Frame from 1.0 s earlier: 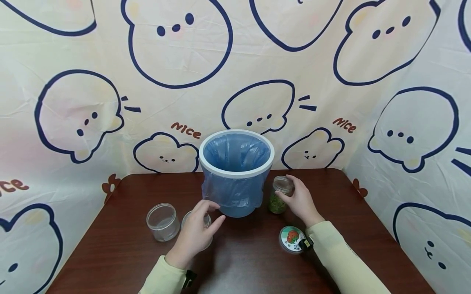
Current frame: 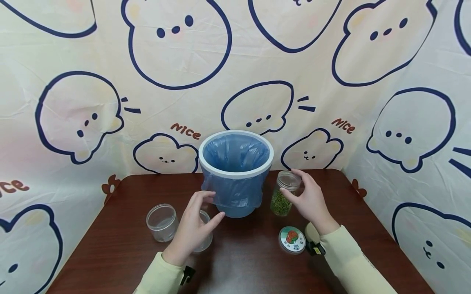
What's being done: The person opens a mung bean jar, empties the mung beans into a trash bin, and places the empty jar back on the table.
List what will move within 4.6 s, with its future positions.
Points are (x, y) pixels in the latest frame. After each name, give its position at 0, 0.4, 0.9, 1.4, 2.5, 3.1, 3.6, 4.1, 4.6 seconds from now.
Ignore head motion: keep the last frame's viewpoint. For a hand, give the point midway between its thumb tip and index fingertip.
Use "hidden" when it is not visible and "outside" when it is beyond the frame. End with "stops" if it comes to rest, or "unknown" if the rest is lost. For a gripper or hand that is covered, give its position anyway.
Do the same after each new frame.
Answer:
clear jar of mung beans: (285, 194) (281, 196) (267, 205) (258, 215) (246, 235) (246, 235) (244, 237) (245, 242) (246, 245)
clear plastic jar lid: (288, 180) (285, 180) (271, 189) (261, 201) (249, 223) (248, 223) (251, 227) (255, 233) (257, 236)
left hand: (215, 204) (217, 202) (227, 209) (236, 223) (244, 243) (245, 242) (242, 244) (239, 248) (239, 252)
right hand: (282, 179) (278, 179) (263, 189) (253, 201) (241, 224) (239, 224) (241, 226) (241, 231) (243, 236)

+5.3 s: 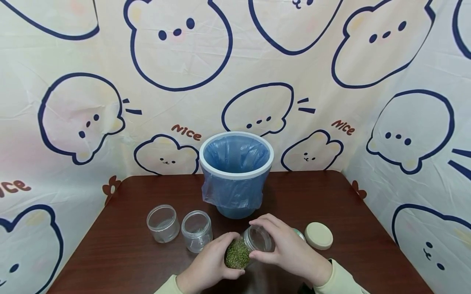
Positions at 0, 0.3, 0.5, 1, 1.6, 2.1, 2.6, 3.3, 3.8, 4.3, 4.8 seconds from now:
clear jar of mung beans: (247, 248) (245, 249) (244, 251) (245, 254) (246, 256) (247, 259) (247, 263) (247, 261) (245, 250) (246, 252) (246, 254)
clear plastic jar lid: (258, 239) (258, 241) (256, 243) (257, 245) (257, 246) (258, 249) (258, 254) (260, 253) (259, 243) (259, 245) (260, 248)
left hand: (238, 255) (238, 258) (239, 258) (241, 261) (242, 265) (241, 269) (243, 272) (242, 268) (240, 258) stops
right hand: (244, 240) (243, 241) (240, 243) (240, 246) (241, 247) (241, 250) (241, 255) (241, 253) (247, 243) (247, 246) (249, 248)

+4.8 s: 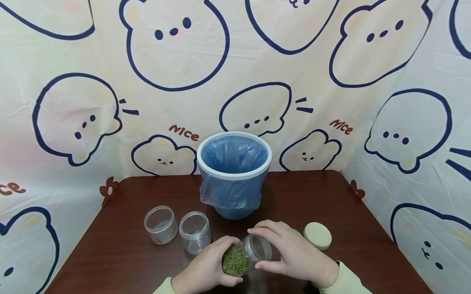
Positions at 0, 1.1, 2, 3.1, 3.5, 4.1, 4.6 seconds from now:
right hand: (247, 249) (252, 260) (250, 244) (249, 259) (249, 260) (248, 247) (248, 248)

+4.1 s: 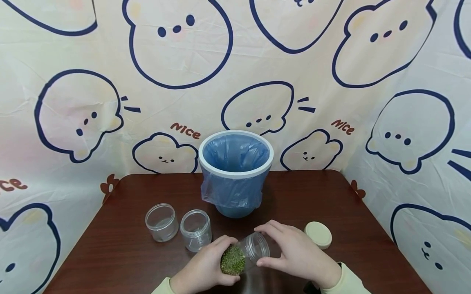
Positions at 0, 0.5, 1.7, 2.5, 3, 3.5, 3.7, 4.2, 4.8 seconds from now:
clear jar of mung beans: (242, 255) (243, 255) (242, 259) (241, 258) (241, 258) (241, 259) (241, 260) (236, 250) (233, 244)
clear plastic jar lid: (257, 247) (259, 248) (258, 252) (257, 250) (257, 253) (258, 254) (258, 253) (268, 237) (266, 240)
left hand: (235, 261) (236, 262) (235, 263) (234, 264) (234, 264) (234, 264) (234, 263) (231, 256) (228, 252)
right hand: (249, 246) (249, 247) (253, 257) (247, 250) (249, 258) (251, 260) (251, 259) (258, 238) (255, 241)

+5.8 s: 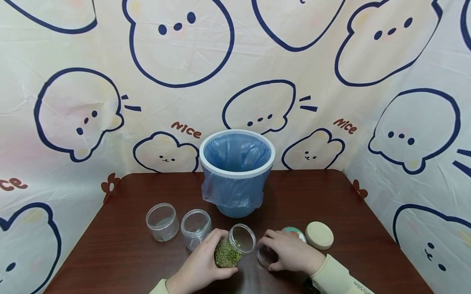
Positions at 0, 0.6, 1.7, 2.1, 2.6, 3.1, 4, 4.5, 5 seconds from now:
right hand: (259, 258) (259, 260) (262, 245) (271, 225) (272, 204) (275, 184) (266, 168) (264, 170) (261, 170)

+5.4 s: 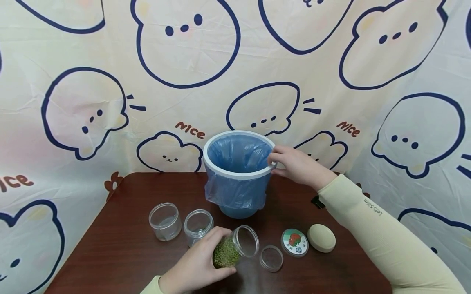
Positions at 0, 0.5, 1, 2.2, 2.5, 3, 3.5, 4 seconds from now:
clear jar of mung beans: (235, 248) (225, 226) (215, 187) (210, 157) stops
left hand: (231, 253) (220, 231) (207, 193) (201, 161) stops

